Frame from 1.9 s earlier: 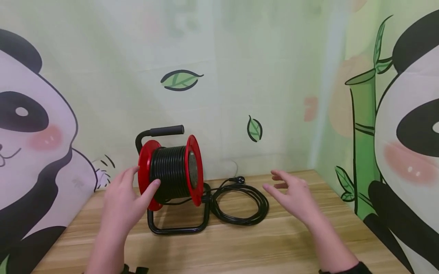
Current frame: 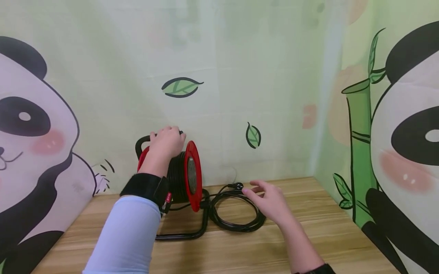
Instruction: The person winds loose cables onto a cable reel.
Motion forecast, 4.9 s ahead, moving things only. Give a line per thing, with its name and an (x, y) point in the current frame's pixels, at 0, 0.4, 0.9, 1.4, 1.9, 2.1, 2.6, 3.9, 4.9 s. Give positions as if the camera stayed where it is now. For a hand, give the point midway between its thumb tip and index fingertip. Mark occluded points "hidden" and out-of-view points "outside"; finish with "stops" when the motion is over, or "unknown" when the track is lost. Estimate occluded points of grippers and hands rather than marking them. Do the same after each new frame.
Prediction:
red cable reel with black stand: (174, 183) (175, 183) (175, 182) (172, 186) (167, 191) (162, 194) (155, 200) (146, 204) (141, 204)
left hand: (182, 133) (182, 136) (181, 138) (179, 140) (173, 143) (170, 145) (161, 149) (151, 144) (142, 157)
right hand: (241, 182) (236, 184) (237, 183) (239, 183) (237, 185) (236, 186) (228, 191) (220, 193) (220, 194)

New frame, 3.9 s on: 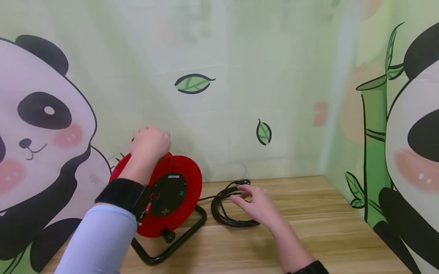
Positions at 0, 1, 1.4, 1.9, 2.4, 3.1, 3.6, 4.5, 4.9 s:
red cable reel with black stand: (159, 196) (155, 196) (146, 199) (134, 202) (125, 204) stops
coiled black power cable with plug: (235, 205) (235, 205) (235, 205) (235, 205) (235, 205) (235, 205) (225, 207) (233, 208) (243, 210)
left hand: (164, 139) (155, 151) (150, 147) (135, 149) (128, 152) stops
right hand: (230, 188) (230, 189) (225, 191) (219, 193) (210, 197) (211, 194) (214, 205) (243, 220) (257, 220)

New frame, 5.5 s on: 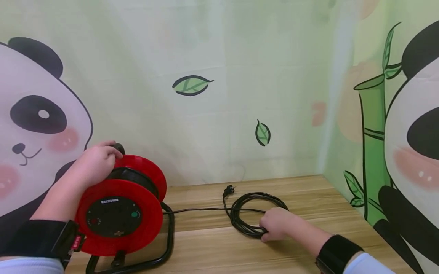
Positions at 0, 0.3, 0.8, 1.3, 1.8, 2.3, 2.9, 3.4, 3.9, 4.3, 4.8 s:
red cable reel with black stand: (122, 209) (122, 210) (122, 209) (122, 208) (117, 208) (117, 208) (117, 208) (113, 206) stops
coiled black power cable with plug: (257, 213) (267, 213) (280, 213) stops
left hand: (124, 156) (124, 156) (124, 156) (124, 155) (112, 140) (133, 176) (150, 217) (157, 228) (157, 231) stops
right hand: (260, 229) (267, 229) (278, 230) (277, 231) (262, 211) (237, 187) (209, 200) (193, 205) (199, 212) (207, 208) (236, 194)

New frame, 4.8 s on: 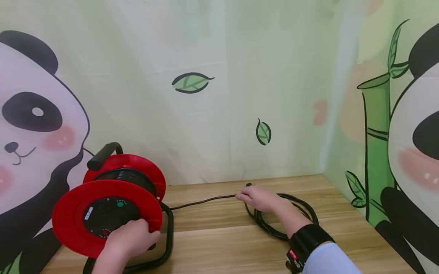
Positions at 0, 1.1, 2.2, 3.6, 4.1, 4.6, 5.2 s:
coiled black power cable with plug: (283, 215) (282, 216) (276, 215) (274, 217) (274, 217) (270, 218) (274, 219)
left hand: (156, 233) (150, 240) (112, 243) (95, 241) stops
right hand: (237, 195) (226, 194) (198, 199) (192, 202) (215, 195) (230, 188) (235, 189)

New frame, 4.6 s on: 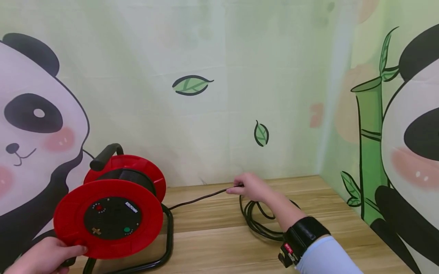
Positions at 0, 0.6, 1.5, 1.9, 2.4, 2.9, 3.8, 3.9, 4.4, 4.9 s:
coiled black power cable with plug: (269, 217) (273, 217) (277, 216) (276, 216) (275, 217) (268, 216) (257, 217) stops
right hand: (230, 188) (234, 189) (223, 192) (214, 194) (201, 196) (188, 199) (175, 205) (176, 206) (186, 206) (202, 198)

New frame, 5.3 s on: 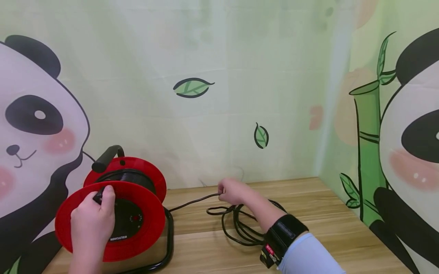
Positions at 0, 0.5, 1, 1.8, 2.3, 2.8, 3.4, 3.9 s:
coiled black power cable with plug: (251, 221) (252, 221) (259, 218) (263, 215) (263, 214) (261, 215) stops
left hand: (117, 192) (115, 192) (115, 192) (115, 192) (115, 192) (129, 192) (151, 202) (161, 217)
right hand: (219, 192) (234, 185) (243, 180) (250, 179) (250, 179) (244, 182) (228, 185) (216, 189)

